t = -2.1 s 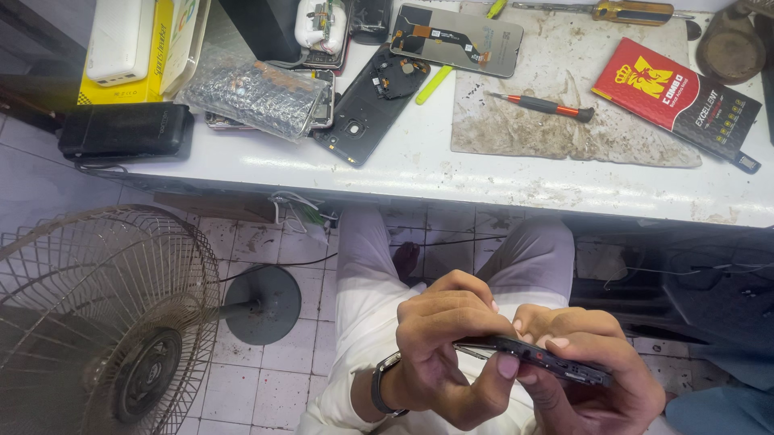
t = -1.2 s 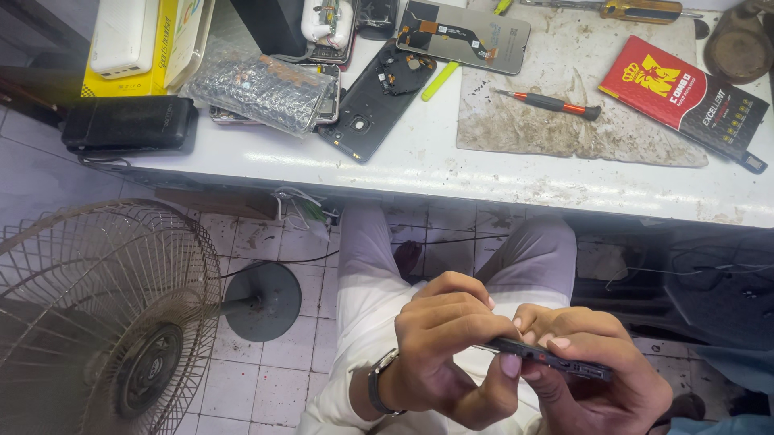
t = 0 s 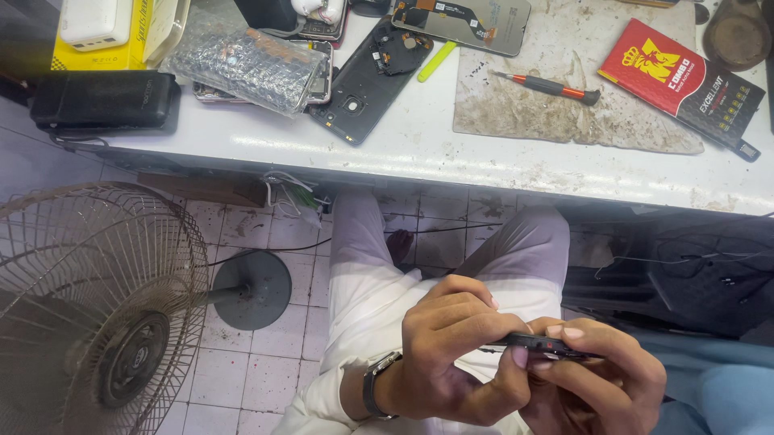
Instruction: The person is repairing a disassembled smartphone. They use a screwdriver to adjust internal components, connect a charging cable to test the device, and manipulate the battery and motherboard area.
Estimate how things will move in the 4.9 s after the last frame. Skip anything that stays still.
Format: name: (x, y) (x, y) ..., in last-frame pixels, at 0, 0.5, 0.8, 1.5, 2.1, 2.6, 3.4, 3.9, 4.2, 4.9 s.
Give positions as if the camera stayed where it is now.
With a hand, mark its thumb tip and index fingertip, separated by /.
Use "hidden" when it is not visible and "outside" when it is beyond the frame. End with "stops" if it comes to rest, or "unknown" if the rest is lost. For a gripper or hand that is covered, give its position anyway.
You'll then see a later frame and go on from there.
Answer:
disassembled black smartphone: (536, 346) (503, 336) (518, 339) (521, 348) (532, 333) (532, 329) (523, 344) (527, 334) (530, 330) (537, 333)
left hand: (516, 349)/(522, 334) (502, 338)/(500, 326) (508, 345)/(513, 329) (514, 395)/(526, 333) (523, 364)/(524, 317) (520, 364)/(524, 318) (518, 374)/(517, 333) (516, 367)/(516, 326) (511, 370)/(518, 323) (513, 372)/(531, 326)
right hand: (511, 357)/(548, 354) (514, 343)/(529, 335) (520, 347)/(546, 341) (536, 350)/(551, 341) (536, 336)/(545, 332) (529, 340)/(546, 327) (536, 350)/(548, 340) (521, 352)/(537, 334) (522, 340)/(538, 331) (525, 338)/(551, 330)

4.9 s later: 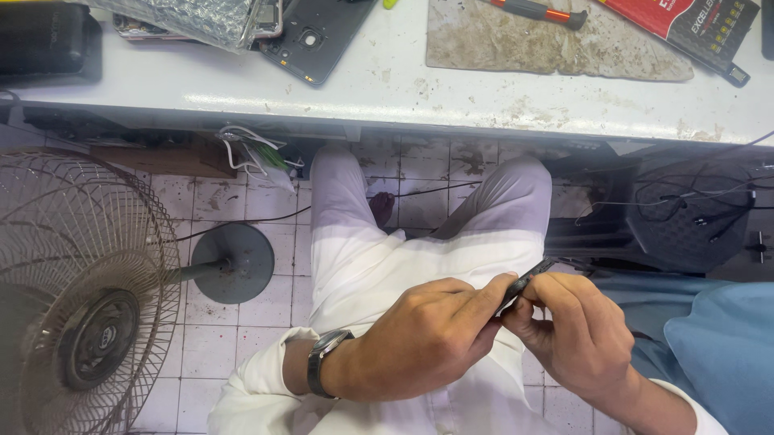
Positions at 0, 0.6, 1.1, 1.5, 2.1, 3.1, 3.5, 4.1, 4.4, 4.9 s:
disassembled black smartphone: (518, 286) (517, 277) (519, 280) (512, 282) (511, 282) (533, 315) (528, 314) (520, 314) stops
left hand: (492, 328)/(511, 279) (497, 326)/(505, 271) (487, 324)/(502, 273) (480, 319)/(496, 271) (475, 324)/(493, 276) (486, 347)/(503, 302) (490, 347)/(506, 298) (480, 347)/(501, 296) (486, 346)/(504, 299) (491, 349)/(505, 299)
right hand: (505, 292)/(532, 282) (518, 296)/(528, 281) (514, 290)/(530, 285) (501, 286)/(529, 282) (507, 291)/(524, 290) (528, 331)/(559, 329) (527, 331)/(553, 302) (517, 317)/(532, 288) (516, 320)/(530, 292) (521, 314)/(534, 289)

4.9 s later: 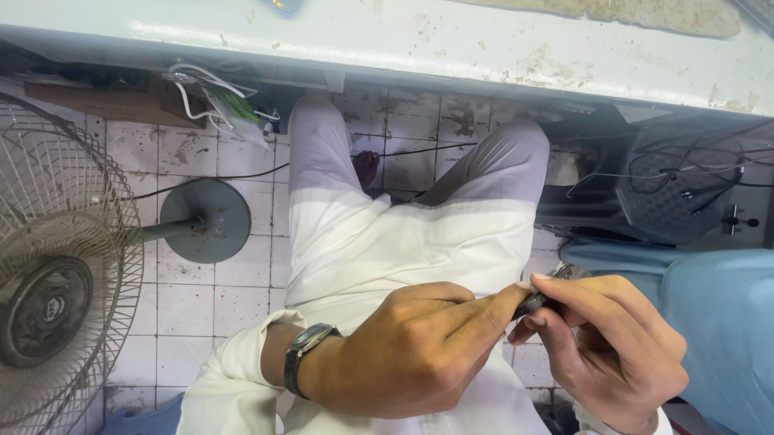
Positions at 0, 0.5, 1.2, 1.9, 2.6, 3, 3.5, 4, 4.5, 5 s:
disassembled black smartphone: (532, 300) (530, 301) (533, 303) (532, 298) (479, 307) (476, 319) (470, 319) (471, 318) (468, 316) (461, 323)
left hand: (498, 335)/(520, 283) (500, 334)/(516, 286) (503, 338)/(523, 288) (481, 331)/(517, 278) (480, 309)/(478, 299) (471, 322)/(472, 309) (468, 321)/(471, 309) (469, 318)/(466, 310) (461, 320)/(465, 309) (458, 326)/(454, 317)
right hand: (532, 297)/(549, 270) (534, 294)/(551, 270) (533, 295)/(554, 273) (532, 289)/(554, 275) (490, 311)/(501, 293) (488, 327)/(499, 304) (474, 330)/(486, 309) (475, 330)/(486, 305) (470, 322)/(486, 302) (466, 335)/(481, 316)

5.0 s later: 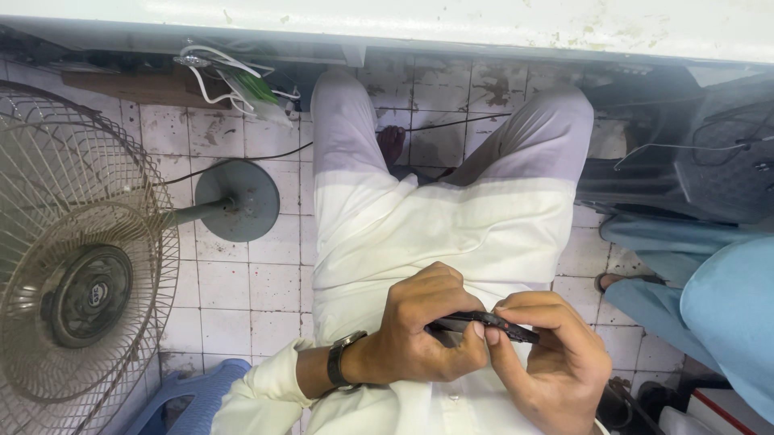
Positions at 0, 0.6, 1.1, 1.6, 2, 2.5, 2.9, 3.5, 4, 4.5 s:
disassembled black smartphone: (483, 321) (488, 330) (476, 308) (473, 304) (474, 303) (471, 305) (467, 307) (475, 308) (482, 301) (480, 301)
left hand: (480, 326)/(475, 317) (482, 333)/(479, 321) (472, 307)/(465, 301) (473, 303)/(467, 296) (476, 304)/(473, 292) (479, 304)/(472, 298) (481, 307)/(465, 302) (478, 300)/(472, 293) (484, 294)/(485, 289) (486, 298)/(487, 286)
right hand: (488, 333)/(505, 313) (491, 336)/(502, 315) (485, 316)/(496, 310) (486, 306)/(484, 304) (491, 307)/(493, 298) (492, 309)/(491, 304) (500, 318)/(506, 305) (495, 323)/(511, 298) (496, 314)/(506, 290) (497, 315)/(507, 291)

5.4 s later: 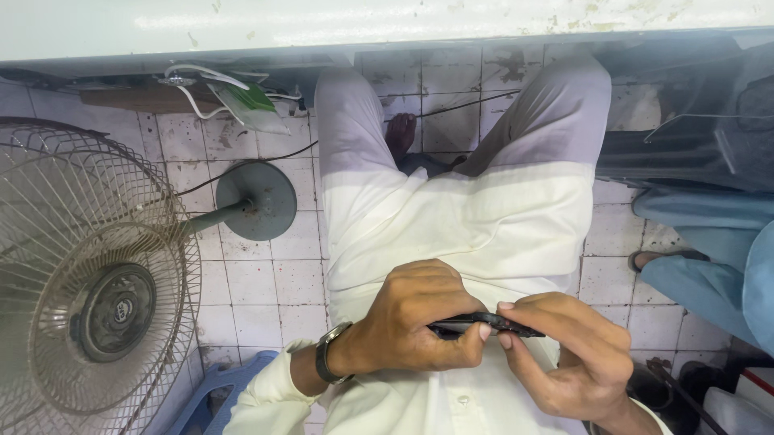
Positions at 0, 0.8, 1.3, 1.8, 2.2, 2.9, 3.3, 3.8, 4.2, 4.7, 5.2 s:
disassembled black smartphone: (484, 324) (476, 317) (481, 320) (485, 324) (480, 320) (461, 296) (453, 268) (476, 260) (500, 274) (487, 284) (552, 249)
black braided charging cable: outside outside outside outside outside outside outside outside outside outside (758, 170)
left hand: (479, 330)/(471, 318) (471, 322)/(471, 310) (471, 324)/(472, 312) (483, 330)/(478, 319) (477, 323)/(474, 315) (450, 267)/(445, 269) (433, 249)/(427, 247) (457, 238)/(450, 230) (494, 241)/(488, 241) (483, 252)/(472, 263) (548, 214)/(525, 216)
right hand: (504, 329)/(510, 304) (492, 325)/(491, 320) (484, 330)/(491, 324) (502, 330)/(506, 332) (502, 328)/(524, 309) unknown

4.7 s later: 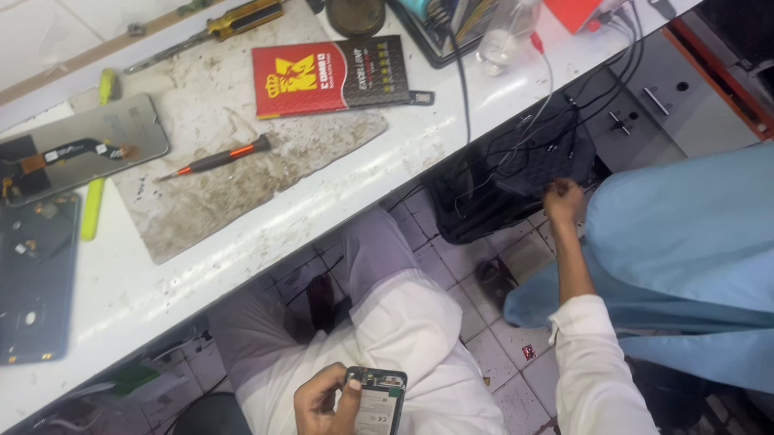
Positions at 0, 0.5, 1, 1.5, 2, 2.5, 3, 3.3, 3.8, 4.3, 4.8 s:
disassembled black smartphone: (376, 405) (370, 370) (352, 411) outside outside outside outside outside outside outside outside
black braided charging cable: (544, 157) (526, 199) (508, 243) (419, 388) (386, 422) outside (385, 430) (375, 434) (383, 403) (367, 382) (383, 388)
left hand: (357, 381)/(357, 394) (350, 348)/(342, 355) (330, 392)/(330, 393) outside outside outside outside outside outside outside outside
right hand: (549, 182)/(552, 174) (575, 146)/(577, 155) (522, 230)/(520, 228) (434, 386)/(426, 368) (406, 414)/(395, 384) (399, 432)/(389, 399) (408, 413)/(389, 395) (402, 417)/(383, 400) (424, 405)/(386, 401) (419, 398)/(392, 402) (417, 393)/(397, 402)

